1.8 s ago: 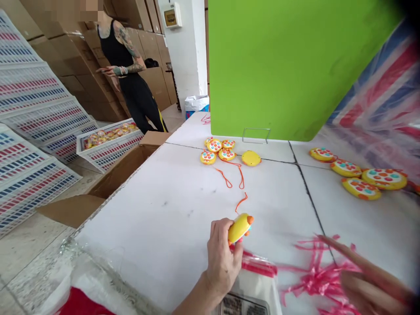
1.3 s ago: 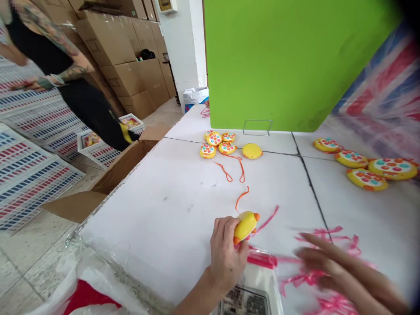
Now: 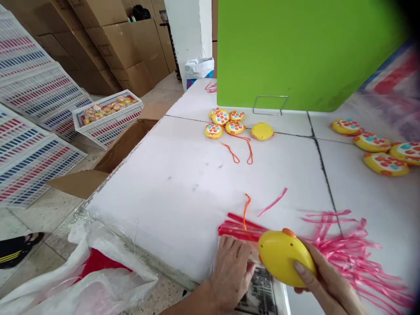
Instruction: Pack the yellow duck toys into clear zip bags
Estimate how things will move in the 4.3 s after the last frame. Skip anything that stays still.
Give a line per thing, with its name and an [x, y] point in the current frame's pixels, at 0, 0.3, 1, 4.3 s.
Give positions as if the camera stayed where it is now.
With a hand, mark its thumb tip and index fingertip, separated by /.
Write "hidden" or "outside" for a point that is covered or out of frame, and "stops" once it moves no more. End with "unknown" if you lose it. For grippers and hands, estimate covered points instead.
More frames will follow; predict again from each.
yellow duck toy with orange lanyard: [286, 257] [279, 254] [263, 247] hidden
clear printed bag with red strip: [257, 282] [257, 282] [267, 280] hidden
left hand: [249, 259]/[252, 257] [250, 257]/[255, 259] [250, 265]/[256, 269] unknown

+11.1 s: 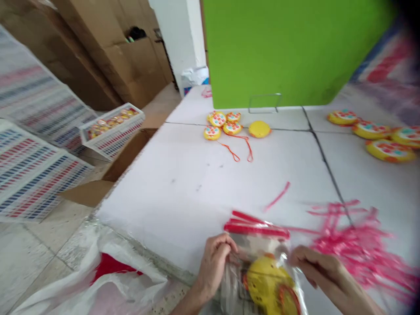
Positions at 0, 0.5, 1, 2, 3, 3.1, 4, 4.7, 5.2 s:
yellow duck toy with orange lanyard: [270, 283] [138, 164] [124, 152] hidden hidden hidden hidden hidden hidden
yellow duck toy with orange lanyard: [260, 129] [260, 129] [260, 129] [258, 138] [288, 244] [293, 264] [282, 253] [276, 221] [287, 230]
clear printed bag with red strip: [261, 280] [112, 163] hidden hidden hidden hidden hidden hidden hidden
yellow duck toy with orange lanyard: [217, 118] [217, 118] [217, 118] hidden [224, 152] stops
left hand: [233, 246]/[237, 255] [110, 190]/[101, 191] [203, 147]/[200, 142] unknown

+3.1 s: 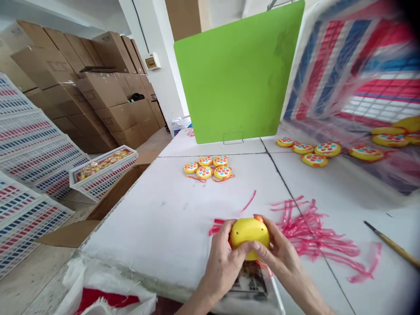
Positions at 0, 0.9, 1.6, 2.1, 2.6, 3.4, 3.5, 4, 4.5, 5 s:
yellow duck toy with orange lanyard: [249, 237] [242, 232] [234, 208] [250, 221] [255, 236] [256, 240] [257, 243] [265, 268] [245, 229] [252, 240]
clear printed bag with red strip: [249, 276] [249, 276] [249, 276] [249, 276] [249, 276] [249, 276] [249, 276] [244, 276] [249, 284] [243, 282]
left hand: [255, 240]/[248, 227] [230, 238]/[231, 222] [249, 273]/[244, 253] [239, 260]/[243, 253] [238, 252]/[241, 251] [234, 250]/[239, 249] [235, 249]/[238, 247] [232, 247]/[239, 245] [243, 250]/[245, 256] [214, 237]/[218, 242]
right hand: [253, 235]/[253, 217] [244, 235]/[243, 221] [238, 212]/[232, 197] [251, 221]/[251, 211] [260, 238]/[260, 224] [262, 240]/[261, 227] [263, 242]/[263, 230] [272, 264]/[262, 253] [250, 236]/[249, 221] [259, 244]/[255, 230]

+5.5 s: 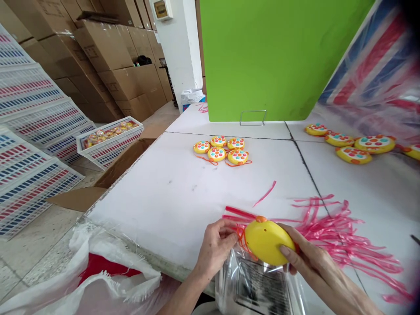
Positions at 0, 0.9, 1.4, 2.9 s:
yellow duck toy with orange lanyard: [269, 242] [261, 284] [260, 297] [265, 293]
clear printed bag with red strip: [257, 282] [258, 281] [255, 284] [266, 286]
left hand: [241, 234]/[238, 229] [233, 241]/[232, 240] [242, 242]/[240, 252] [237, 247]/[239, 249]
right hand: [283, 247]/[274, 224] [264, 252]/[260, 263] [253, 268]/[255, 274] unknown

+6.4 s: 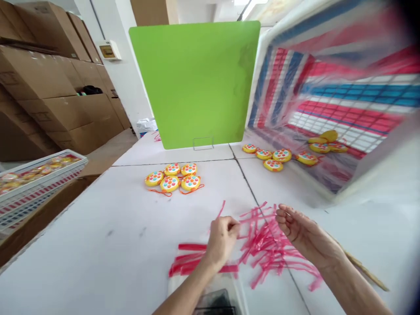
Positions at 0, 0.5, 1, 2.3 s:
thin pink peel-off strip: [256, 218] [260, 211] [251, 205] hidden
left hand: [240, 225]/[243, 234] [246, 217]/[246, 207] [235, 209]/[235, 218] unknown
right hand: [284, 210]/[278, 208] [274, 207]/[267, 200] [280, 208]/[275, 202] [228, 202]/[223, 192]

